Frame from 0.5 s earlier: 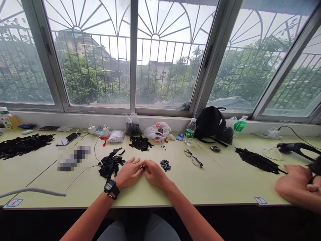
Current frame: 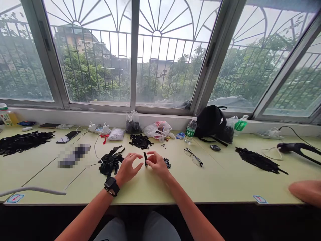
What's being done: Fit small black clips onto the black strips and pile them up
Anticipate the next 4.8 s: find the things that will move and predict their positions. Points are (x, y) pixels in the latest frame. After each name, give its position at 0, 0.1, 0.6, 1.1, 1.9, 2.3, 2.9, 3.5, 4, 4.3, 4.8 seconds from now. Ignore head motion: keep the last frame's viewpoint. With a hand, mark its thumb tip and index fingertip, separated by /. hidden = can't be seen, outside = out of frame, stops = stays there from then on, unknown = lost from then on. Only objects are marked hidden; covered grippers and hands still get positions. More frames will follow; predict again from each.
short black fabric strip: (145, 159) (145, 160) (143, 162) (148, 169) (144, 162) (142, 159) (143, 162) (144, 166) (146, 162) (146, 159) (146, 158)
left hand: (142, 163)/(144, 159) (143, 164)/(145, 160) (142, 163)/(143, 164) (136, 161)/(138, 160) (131, 157)/(132, 152) (137, 164)/(143, 165) (144, 169)/(146, 169) (146, 170)/(147, 172) (144, 169)/(145, 172) (140, 165)/(144, 163) (142, 162)/(146, 164)
right hand: (146, 161)/(146, 155) (146, 161)/(146, 155) (146, 166)/(145, 165) (146, 164)/(145, 167) (145, 166)/(143, 165) (145, 165)/(142, 157) (148, 165)/(146, 165) (149, 167)/(146, 166) (149, 162)/(149, 160) (150, 158)/(151, 157) (147, 160)/(148, 157)

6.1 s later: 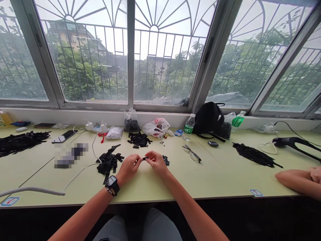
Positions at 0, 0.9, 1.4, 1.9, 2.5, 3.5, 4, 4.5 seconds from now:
short black fabric strip: (144, 159) (143, 158) (143, 159) (143, 159) (140, 155) (141, 157) (137, 159) (138, 162)
left hand: (142, 160)/(141, 163) (141, 159)/(140, 165) (141, 160)/(140, 165) (141, 160)/(141, 164) (137, 158)/(139, 157) (137, 159)/(140, 158) (136, 159)/(137, 157) (136, 161)/(138, 161)
right hand: (146, 159)/(145, 157) (166, 156)/(163, 155) (164, 156)/(163, 157) (163, 153)/(161, 154) (146, 164)/(143, 163) (145, 156)/(141, 155) (140, 159)/(140, 158) (141, 161)/(141, 160)

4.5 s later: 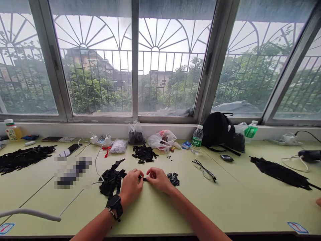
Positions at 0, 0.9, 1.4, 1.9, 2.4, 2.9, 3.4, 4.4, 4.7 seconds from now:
short black fabric strip: (144, 179) (148, 183) (145, 186) (147, 181) (146, 181) (147, 183) (147, 181) (149, 184) (149, 185)
left hand: (142, 178)/(144, 178) (145, 186)/(148, 186) (142, 186)/(146, 186) (144, 181)/(149, 183) (140, 181)/(151, 177) (146, 183)/(151, 177) (146, 183)/(149, 174) (150, 187)/(152, 177) (150, 187)/(152, 177)
right hand: (147, 179)/(147, 177) (152, 181)/(150, 181) (153, 188)/(150, 187) (162, 166)/(162, 169) (171, 175)/(170, 176) (170, 173)/(169, 174) (170, 174)/(170, 174) (151, 178)/(150, 177) (150, 180)/(148, 180)

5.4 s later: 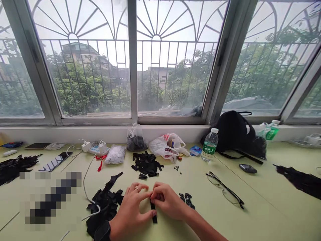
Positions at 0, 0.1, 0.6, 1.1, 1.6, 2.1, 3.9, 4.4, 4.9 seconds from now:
short black fabric strip: (153, 212) (153, 211) (153, 210) (151, 199) (154, 200) (153, 201) (153, 182) stops
pile of short black strips: (104, 207) (104, 207) (104, 207) (104, 207) (104, 207) (104, 207) (104, 207) (104, 207) (109, 217)
left hand: (154, 215)/(156, 198) (154, 215)/(156, 199) (154, 213)/(156, 196) (149, 202)/(154, 199) (153, 198)/(154, 196) (152, 197)/(152, 200) (131, 178)/(131, 180) unknown
right hand: (155, 201)/(154, 205) (155, 201)/(154, 205) (157, 206)/(155, 213) (155, 203)/(151, 208) (153, 195)/(153, 200) (153, 198)/(153, 192) unknown

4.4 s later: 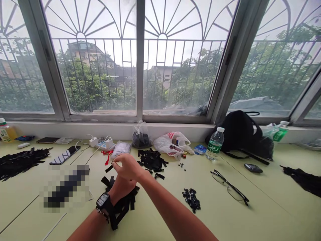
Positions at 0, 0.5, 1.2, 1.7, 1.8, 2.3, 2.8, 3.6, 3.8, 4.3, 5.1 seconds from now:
short black fabric strip: hidden hidden hidden hidden hidden hidden hidden (146, 184) (149, 186) (159, 195) (155, 187)
pile of short black strips: (122, 203) (121, 203) (126, 195) (135, 194) stops
pile of small black clips: (191, 199) (191, 199) (191, 199) (191, 199) (191, 199) (191, 199) (191, 199) (179, 191) (177, 190) (171, 186) (171, 186)
right hand: (114, 166)/(115, 169) (120, 191)/(115, 179) (121, 194)/(117, 190) (167, 170)/(163, 169) (170, 175)/(165, 172) (147, 176)/(143, 167) (171, 175)/(170, 176) (172, 190)/(163, 179) (163, 184)/(155, 175) (166, 178)/(161, 175) (167, 179)/(166, 183)

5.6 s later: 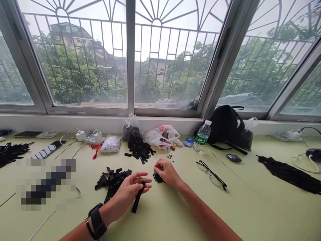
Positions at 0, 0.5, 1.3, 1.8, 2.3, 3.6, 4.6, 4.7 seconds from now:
short black fabric strip: (138, 197) (145, 197) (145, 179) (151, 180) (145, 182) (142, 171) (142, 180) (142, 181)
left hand: (144, 186)/(147, 175) (147, 183)/(148, 181) (146, 182)/(146, 179) (148, 185)/(146, 184) (145, 182)/(148, 177) (143, 177)/(144, 176) (144, 180)/(142, 179) (144, 179)/(142, 178)
right hand: (155, 168)/(155, 171) (156, 167)/(156, 171) (158, 164)/(154, 165) (153, 169)/(152, 170) (152, 167)/(153, 164) (146, 179)/(145, 172) stops

